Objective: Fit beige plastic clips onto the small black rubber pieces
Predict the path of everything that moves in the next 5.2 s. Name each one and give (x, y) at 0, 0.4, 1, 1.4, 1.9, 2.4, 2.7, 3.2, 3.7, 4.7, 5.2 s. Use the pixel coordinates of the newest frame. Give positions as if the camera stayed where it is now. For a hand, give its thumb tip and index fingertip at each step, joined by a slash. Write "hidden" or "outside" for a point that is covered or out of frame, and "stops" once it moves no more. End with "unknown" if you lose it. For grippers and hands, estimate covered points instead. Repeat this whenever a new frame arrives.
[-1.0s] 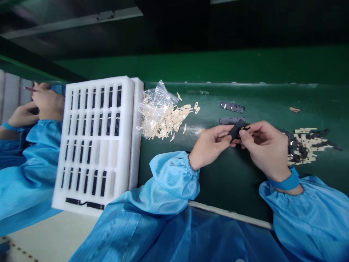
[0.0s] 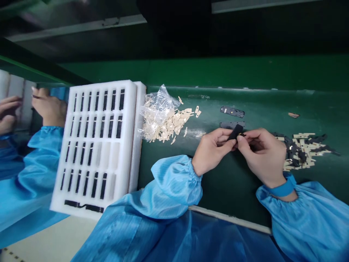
small black rubber piece: (235, 133) (234, 134) (234, 135) (232, 135) (236, 137) (236, 137) (236, 137) (238, 138) (239, 146) (240, 147) (239, 150)
left hand: (241, 142)/(238, 135) (242, 141)/(235, 139) (236, 141)/(236, 132) (234, 141)/(232, 136) (233, 145)/(234, 137) (235, 144)/(235, 140) (245, 144)/(234, 141) (244, 145)/(235, 142) (245, 149)/(239, 152) (243, 151)/(238, 155) (244, 152)/(238, 157)
right hand: (238, 138)/(242, 140) (258, 135)/(268, 127) (244, 136)/(243, 130) (240, 139)/(240, 142) (242, 140)/(244, 144) (253, 134)/(258, 125) (248, 135)/(247, 139) (243, 136)/(246, 139) (248, 143)/(246, 142) (256, 137)/(255, 141) (253, 135)/(252, 141)

